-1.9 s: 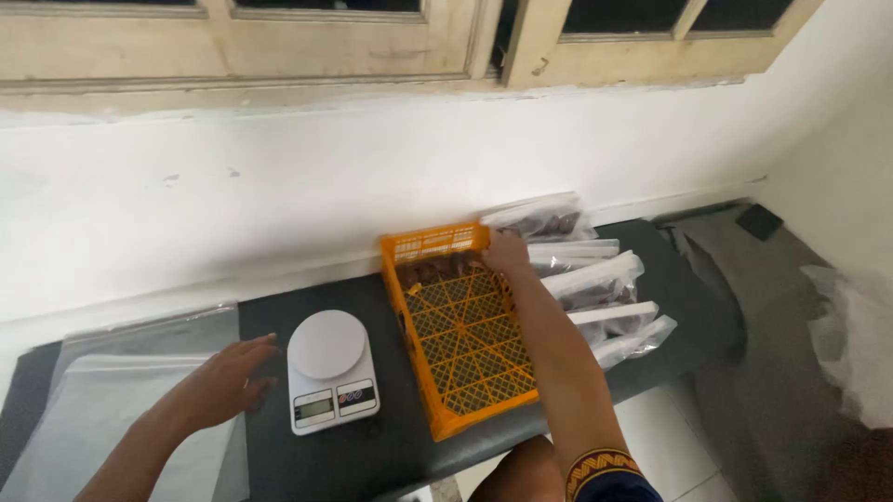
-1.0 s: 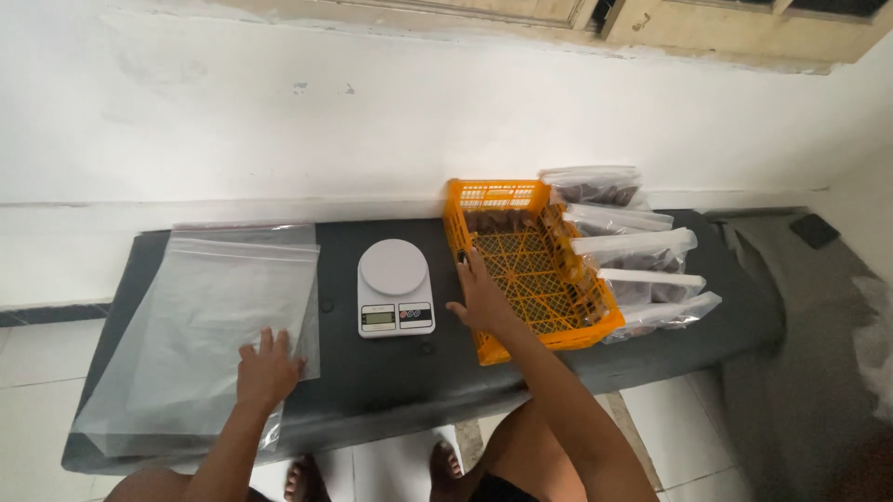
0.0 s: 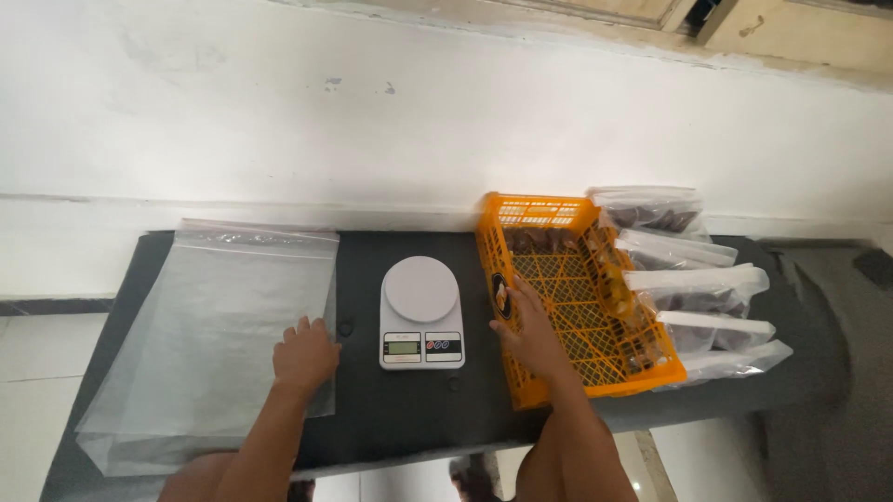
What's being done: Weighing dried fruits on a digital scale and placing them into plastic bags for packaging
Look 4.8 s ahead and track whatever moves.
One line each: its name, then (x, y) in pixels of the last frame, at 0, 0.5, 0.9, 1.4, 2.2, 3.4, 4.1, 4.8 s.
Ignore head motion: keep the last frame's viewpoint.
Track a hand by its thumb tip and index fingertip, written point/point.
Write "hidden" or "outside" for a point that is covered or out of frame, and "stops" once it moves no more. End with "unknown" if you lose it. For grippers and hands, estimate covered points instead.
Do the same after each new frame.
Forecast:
dark brown teardrop fruit: hidden (522, 239) (521, 242) (516, 253) (396, 303) (423, 265) stops
dark brown teardrop fruit: hidden hidden hidden hidden (531, 238) (531, 238) (530, 248) (459, 340)
left hand: (343, 346)/(317, 331) (371, 350)/(356, 325) (368, 335)/(356, 316) (375, 335)/(366, 315) (403, 312)/(382, 293) (337, 309)/(329, 296) (355, 305)/(351, 287) (444, 367)/(434, 323)
right hand: (491, 320)/(504, 290) (536, 260)/(541, 247) (504, 252)/(494, 241) (528, 255)/(524, 244) (488, 283)/(488, 271) (580, 233)/(582, 232) (528, 253)/(543, 242) (464, 341)/(454, 322)

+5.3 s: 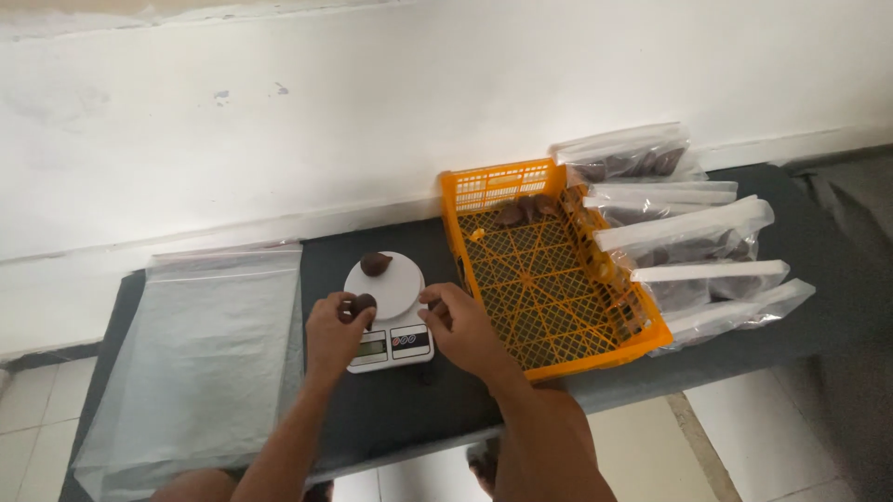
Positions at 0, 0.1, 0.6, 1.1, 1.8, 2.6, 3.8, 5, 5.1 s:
dark brown teardrop fruit: (363, 305) (350, 296) (351, 279) stops
dark brown teardrop fruit: (509, 215) (509, 215) (509, 215) (509, 215) (522, 214) (415, 272) (398, 265) stops
dark brown teardrop fruit: (527, 209) (527, 209) (527, 209) (527, 209) (527, 209) (527, 209) (520, 202) (502, 240) (502, 227)
left hand: (373, 313)/(353, 300) (363, 296)/(341, 294) (372, 277)/(335, 278) (313, 332)/(302, 324) (299, 315)/(296, 311) (290, 332)/(292, 325) (309, 334)/(309, 328) (319, 341)/(319, 329) (321, 344)/(321, 329)
right hand: (422, 312)/(422, 297) (433, 304)/(432, 289) (455, 297)/(454, 282) (538, 244)/(541, 239) (519, 241)/(519, 225) (423, 278)/(412, 265) (521, 197)/(529, 189) (508, 249)/(502, 231) (503, 238)/(511, 236)

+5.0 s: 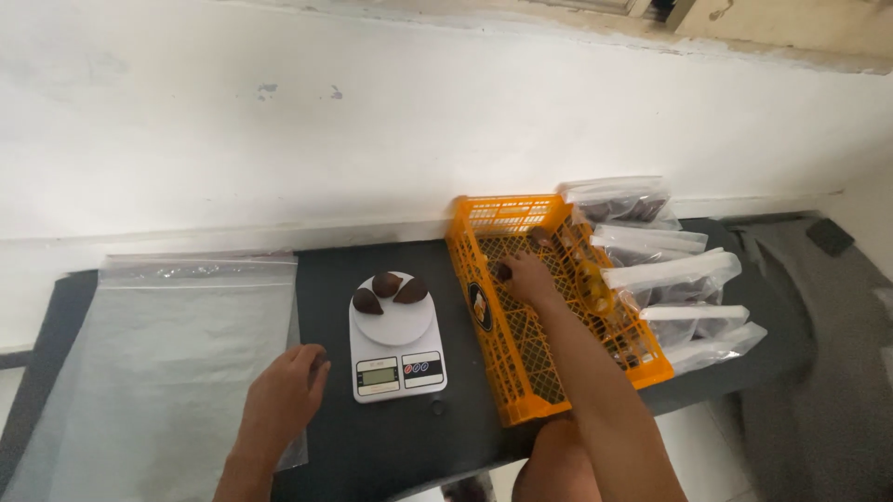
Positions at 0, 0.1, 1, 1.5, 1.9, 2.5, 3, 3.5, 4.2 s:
dark brown teardrop fruit: (504, 271) (513, 260) (408, 313) stops
lighter brown teardrop fruit: (540, 236) (540, 236) (540, 236) (540, 236) (540, 236) (536, 244) (525, 270) (390, 389) (388, 327)
left hand: (326, 369)/(324, 355) (329, 372)/(327, 355) (331, 375)/(329, 365) (332, 370)/(328, 363) (329, 341)/(326, 345) (339, 344)/(332, 311) (351, 354)/(353, 338) (379, 395)/(366, 379) (397, 323)/(375, 326)
right hand: (507, 280)/(501, 261) (509, 269)/(517, 268) (415, 308)/(422, 302) (463, 266)/(468, 260) (555, 225)/(556, 251) (529, 253)/(540, 237) (532, 275)/(522, 260) (382, 404)/(401, 376) (452, 358)/(455, 342)

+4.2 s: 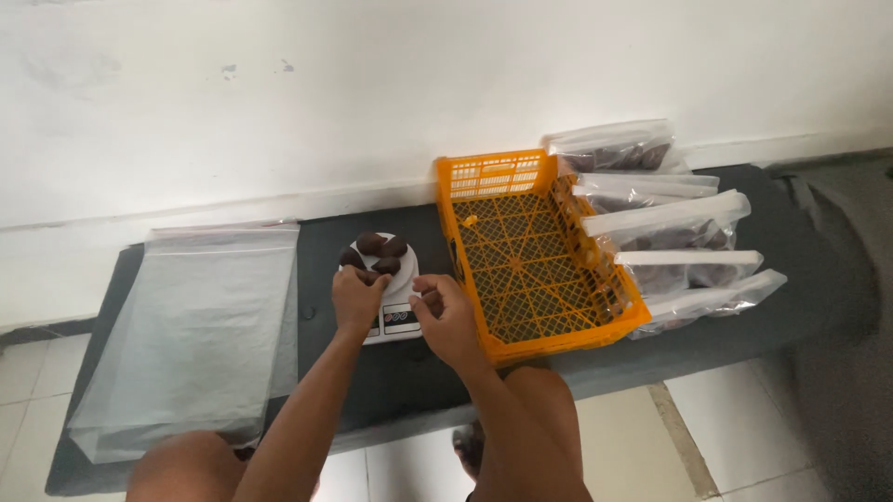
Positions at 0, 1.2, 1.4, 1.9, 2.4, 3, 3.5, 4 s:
clear zip plastic bag: (195, 332) (199, 325) (197, 332) (191, 343) (227, 289) (255, 312) (252, 313) (263, 315)
left hand: (387, 278)/(367, 281) (262, 312)/(257, 317) (210, 309)/(220, 295) (91, 279)/(114, 279) (321, 328)/(315, 303) (301, 341)/(303, 341) (307, 349)/(311, 346) (226, 379)/(221, 367)
right hand: (412, 298)/(415, 284) (411, 290)/(415, 317) (406, 292)/(410, 314) (297, 325)/(303, 249) (344, 305)/(358, 311) (352, 333)/(350, 301) (346, 333)/(343, 315) (353, 314)/(349, 296)

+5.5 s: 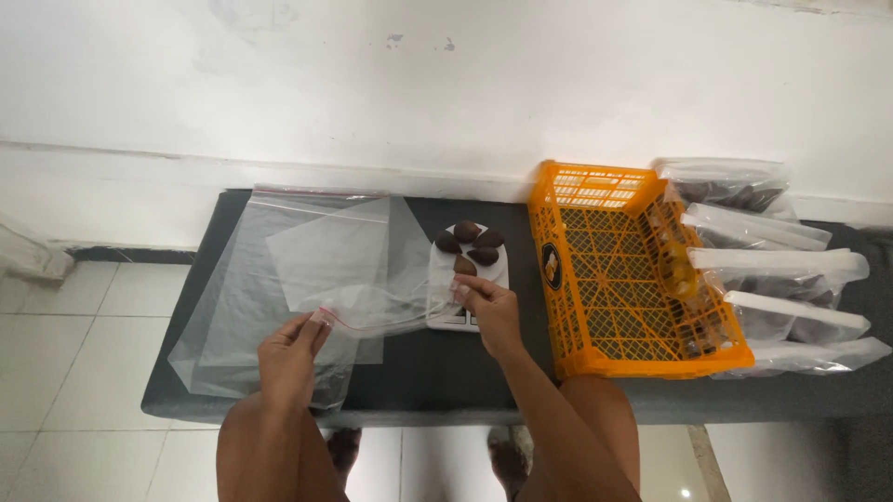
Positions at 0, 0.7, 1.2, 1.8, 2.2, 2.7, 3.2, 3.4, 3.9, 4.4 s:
clear zip plastic bag: (360, 272) (373, 280) (359, 274) (375, 275) (368, 289) (370, 289) (367, 275) (370, 279) (377, 301) (371, 285)
left hand: (320, 319)/(320, 313) (304, 330)/(297, 319) (287, 320)/(268, 313) (307, 323)/(298, 315) (316, 326)/(310, 319) (313, 323)/(301, 317) (289, 319)/(281, 304) (294, 321)/(288, 314) (288, 324)/(293, 320) (294, 318)/(280, 309)
right hand: (459, 288)/(456, 274) (462, 303)/(468, 298) (465, 291)/(460, 275) (476, 278)/(482, 266) (472, 278)/(467, 272) (470, 298)/(468, 282) (468, 282)/(474, 270) (474, 284)/(478, 268) (473, 284)/(476, 289) (473, 284)/(471, 270)

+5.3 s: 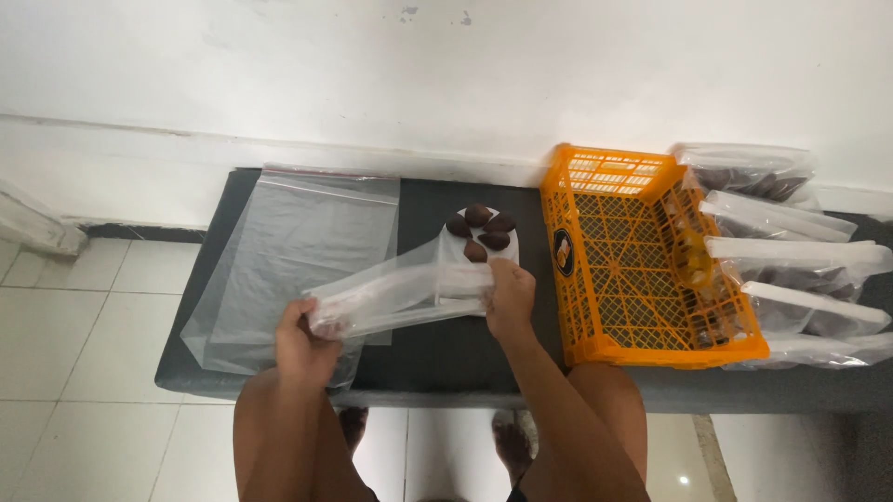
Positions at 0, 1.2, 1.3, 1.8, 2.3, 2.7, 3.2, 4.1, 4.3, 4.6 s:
clear zip plastic bag: (398, 290) (420, 282) (423, 283) (408, 284) (405, 262) (423, 299) (406, 282) (410, 270) (419, 290) (423, 300)
left hand: (313, 300)/(318, 299) (330, 304)/(324, 297) (341, 302)/(334, 308) (331, 304)/(320, 296) (308, 298)/(299, 284) (343, 307)/(339, 305) (332, 299)/(320, 293) (326, 294)/(317, 282) (338, 309)/(329, 296) (356, 310)/(346, 305)
right hand: (491, 264)/(491, 274) (509, 264)/(510, 258) (508, 273)/(501, 265) (492, 283)/(486, 269) (490, 264)/(494, 247) (498, 269)/(491, 270) (489, 280)/(488, 273) (508, 269)/(510, 258) (498, 269)/(498, 267) (496, 276)/(505, 285)

